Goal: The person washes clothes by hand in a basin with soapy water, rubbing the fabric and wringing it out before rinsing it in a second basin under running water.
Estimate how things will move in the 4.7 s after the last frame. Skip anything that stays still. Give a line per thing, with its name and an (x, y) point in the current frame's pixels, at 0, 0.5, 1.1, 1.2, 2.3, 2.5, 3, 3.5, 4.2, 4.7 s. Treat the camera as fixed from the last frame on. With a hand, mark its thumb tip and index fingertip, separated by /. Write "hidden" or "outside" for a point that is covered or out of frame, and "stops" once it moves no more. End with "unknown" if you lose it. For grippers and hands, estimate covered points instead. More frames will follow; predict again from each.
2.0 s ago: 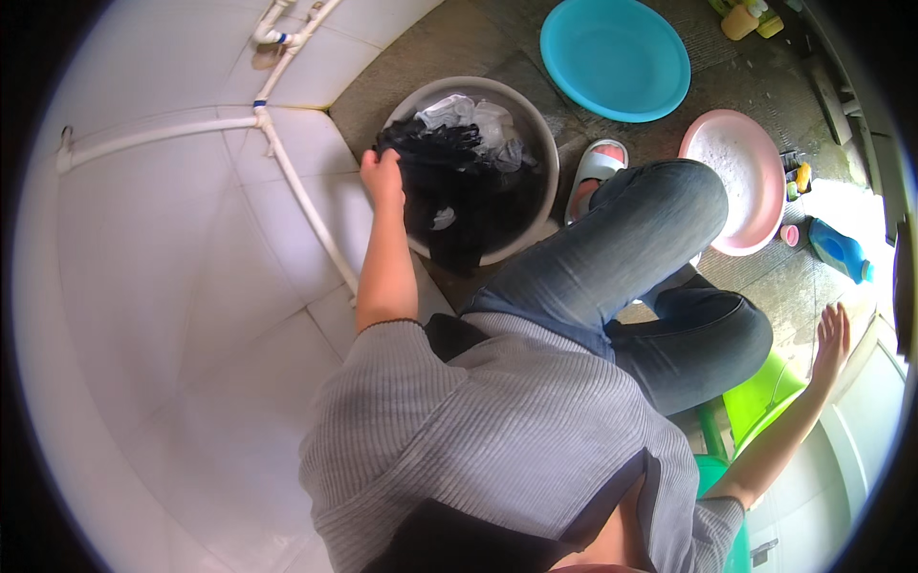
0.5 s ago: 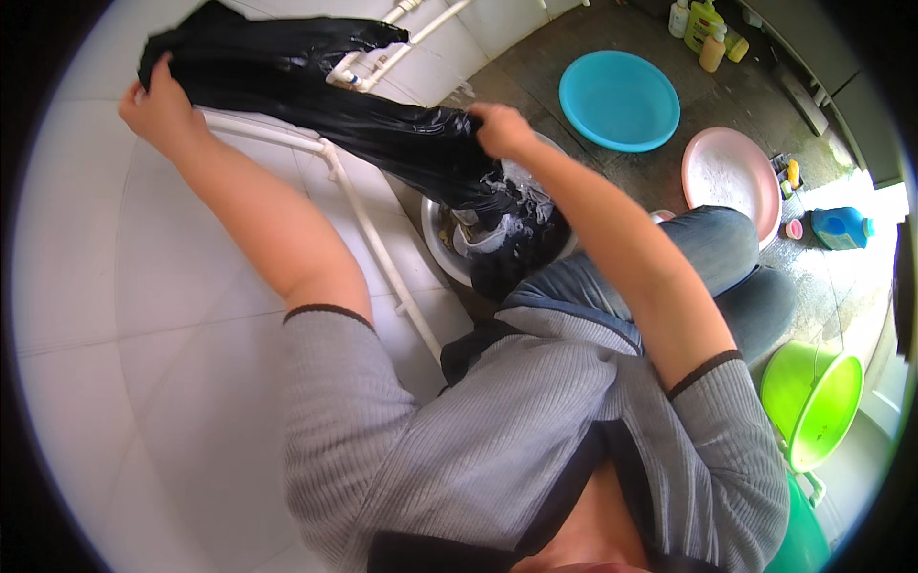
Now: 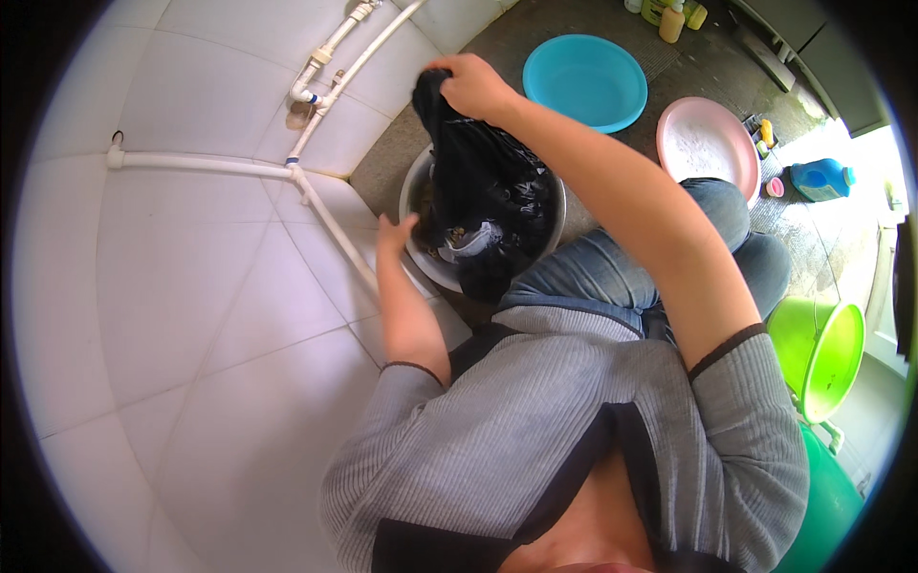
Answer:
black garment: (480, 165) (388, 45) outside (702, 10) (699, 170) (695, 177) (701, 170) (699, 170) (693, 172) (675, 205)
pink plastic basin: (709, 155) (709, 155) (709, 155) (709, 155) (709, 155) (709, 155) (709, 155) (708, 159) (697, 173) (697, 173)
left hand: (416, 216)/(381, 215) (520, 135)/(495, 117) outside unknown
right hand: (444, 85)/(424, 74) outside (804, 32)/(782, 5) (811, 69)/(796, 44) (703, 188)/(705, 167) (707, 185)/(704, 175) (710, 176)/(715, 168) (709, 211)/(706, 206) (685, 212)/(688, 192) (680, 222)/(683, 206)

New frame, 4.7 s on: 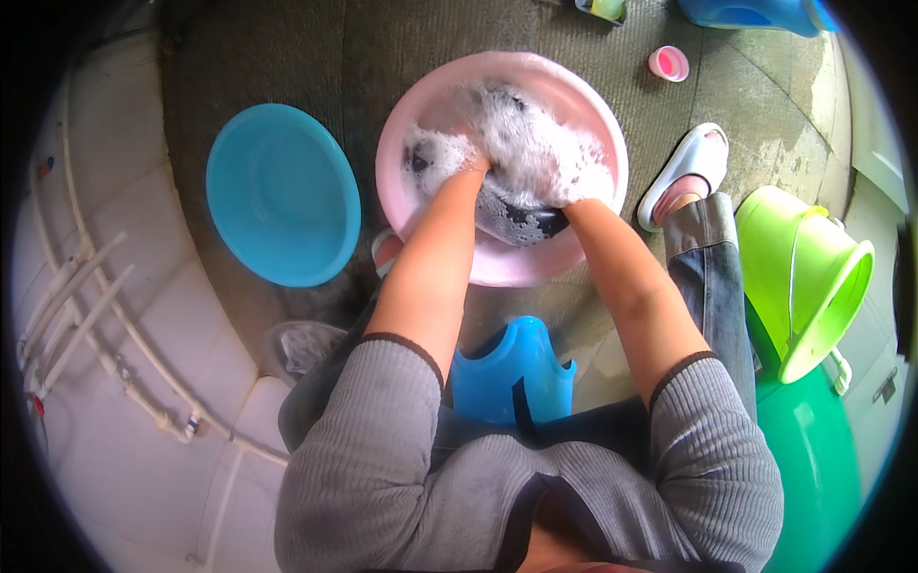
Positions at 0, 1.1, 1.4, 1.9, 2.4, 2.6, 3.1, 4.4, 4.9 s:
black garment: (509, 186) (508, 193) (500, 182) (498, 156) (505, 152) (514, 146) (521, 144) (513, 142) (512, 140)
small pink detergent cap: (667, 63) (667, 63) (667, 63) (667, 63) (667, 63) (667, 63) (631, 66) (568, 129) (544, 188)
left hand: (498, 133)/(472, 125) (491, 186)/(475, 185) (469, 135)/(462, 110) (532, 195)/(488, 146) (477, 154)/(458, 141) (474, 147)/(471, 147) (478, 143)/(478, 144) (507, 139)/(494, 121) (499, 129)/(476, 108)
right hand: (534, 183)/(525, 154) (504, 195)/(511, 158) (505, 144)/(510, 124) (541, 141)/(549, 132) (601, 98)/(623, 84) (637, 69)/(699, 67) (618, 87)/(630, 34) (558, 149)/(577, 103) (538, 208)/(560, 170)

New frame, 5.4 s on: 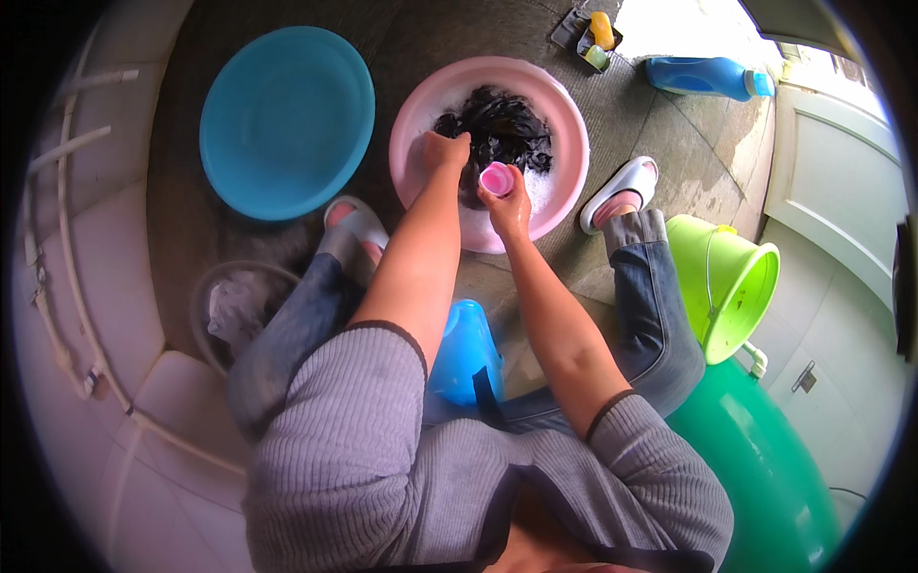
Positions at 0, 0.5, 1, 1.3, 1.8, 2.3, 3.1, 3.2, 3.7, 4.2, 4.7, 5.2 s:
black garment: (496, 138) (495, 147) (486, 152) (486, 139) (460, 176) (483, 136) (492, 155) (504, 146) (479, 151) (487, 162) (484, 158) (459, 170)
small pink detergent cap: (496, 179) (609, 132) (613, 126) (621, 129) stops
left hand: (467, 134)/(432, 136) (459, 138)/(437, 113) (455, 138)/(446, 113) (478, 135)/(434, 123) (456, 139)/(444, 140) (480, 149)/(447, 138) (488, 114)/(470, 112) (508, 122)/(492, 111) (478, 159)/(461, 123) (480, 122)/(470, 112) (482, 170)/(457, 133) (466, 123)/(454, 108)
right hand: (478, 192)/(508, 170) (604, 135)/(620, 129) (604, 116)/(640, 114) (479, 142)/(490, 113) (475, 143)/(482, 127) (479, 143)/(508, 132) (502, 123)/(500, 127) (527, 98)/(520, 115) (480, 168)/(492, 145) (498, 123)/(496, 118) (480, 177)/(495, 148) (469, 143)/(476, 147)

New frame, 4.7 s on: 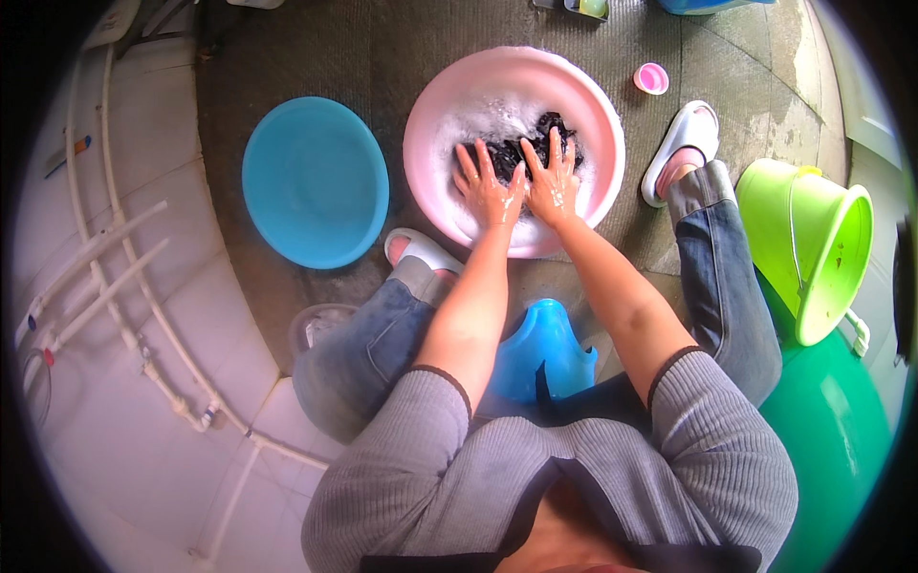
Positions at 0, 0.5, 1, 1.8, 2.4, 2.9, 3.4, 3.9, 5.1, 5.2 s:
black garment: (516, 158) (502, 172) (508, 152) (524, 136) (513, 162) (521, 144) (512, 166) (507, 177) (505, 153) (516, 147)
left hand: (520, 170)/(478, 142) (492, 124)/(477, 111) (505, 160)/(456, 145) (518, 101)/(502, 105) (514, 167)/(492, 151) (501, 102)/(490, 109) (513, 160)/(487, 133) (487, 129)/(476, 131) (469, 125)/(455, 130) (469, 112)/(462, 125)
right hand: (520, 177)/(524, 143) (503, 142)/(515, 142) (513, 160)/(537, 127) (537, 76)/(549, 83) (524, 175)/(522, 148) (535, 92)/(541, 100) (516, 167)/(528, 134) (522, 132)/(523, 129) (516, 116)/(522, 105) (540, 102)/(549, 94)

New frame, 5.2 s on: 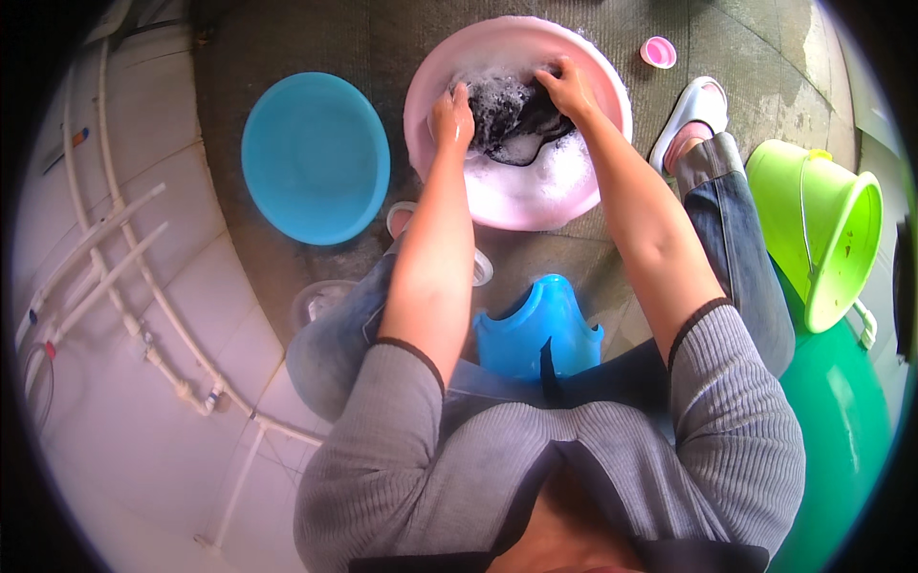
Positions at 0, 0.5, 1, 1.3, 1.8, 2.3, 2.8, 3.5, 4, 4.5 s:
black garment: (514, 117) (529, 148) (512, 175) (512, 180) (524, 121) (833, 247) (541, 150) (516, 147) (519, 153) (523, 195)
left hand: (463, 84)/(457, 97) (465, 127)/(480, 145) (384, 172)/(462, 169) (351, 119)/(379, 118) (436, 140)/(434, 131) (507, 144)/(507, 86) (498, 129)/(465, 96) (573, 193)/(530, 150) (515, 161)/(512, 152) (468, 169)/(513, 149)
right hand: (537, 72)/(546, 64) (553, 134)/(561, 127) (551, 98)/(552, 110) (567, 75)/(570, 87) unknown

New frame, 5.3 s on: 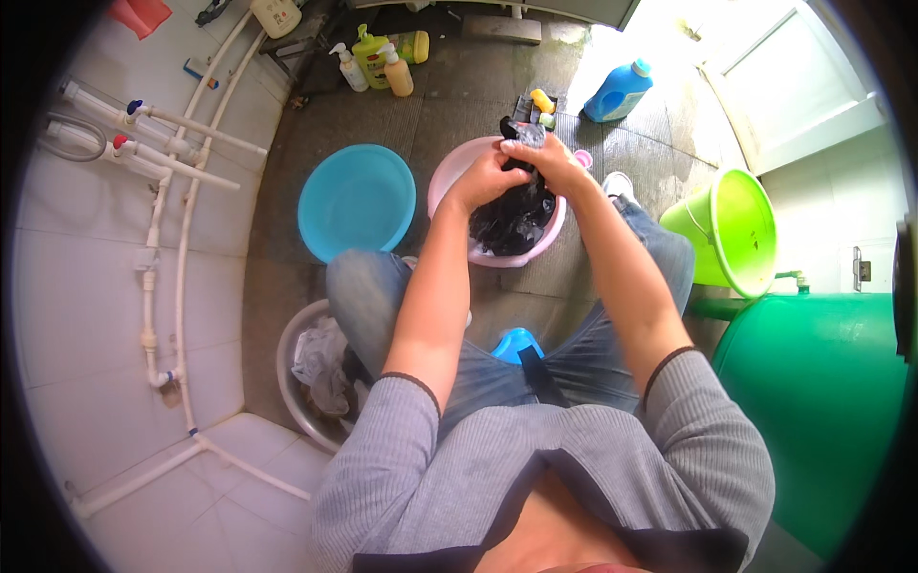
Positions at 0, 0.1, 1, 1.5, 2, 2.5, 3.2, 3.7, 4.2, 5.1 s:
black garment: (514, 208) (516, 207) (515, 205) (515, 200) (505, 204) (512, 207) (520, 195) (528, 196) (473, 177) (507, 214)
left hand: (531, 177)/(536, 163) (529, 169)/(534, 155) (498, 188)/(507, 192) (490, 211)/(505, 206) (468, 179)/(461, 176) (509, 197)/(519, 194) (483, 199)/(489, 203) (498, 193)/(499, 189) (466, 113)/(472, 95) (512, 209)/(522, 202)
right hand: (516, 142)/(513, 136) (511, 142)/(508, 137) (508, 182)/(517, 191) (465, 223)/(477, 220) (529, 200)/(523, 198) (520, 183)/(526, 180) (482, 198)/(489, 207) (508, 204)/(510, 200) (493, 140)/(495, 131) (510, 184)/(526, 189)

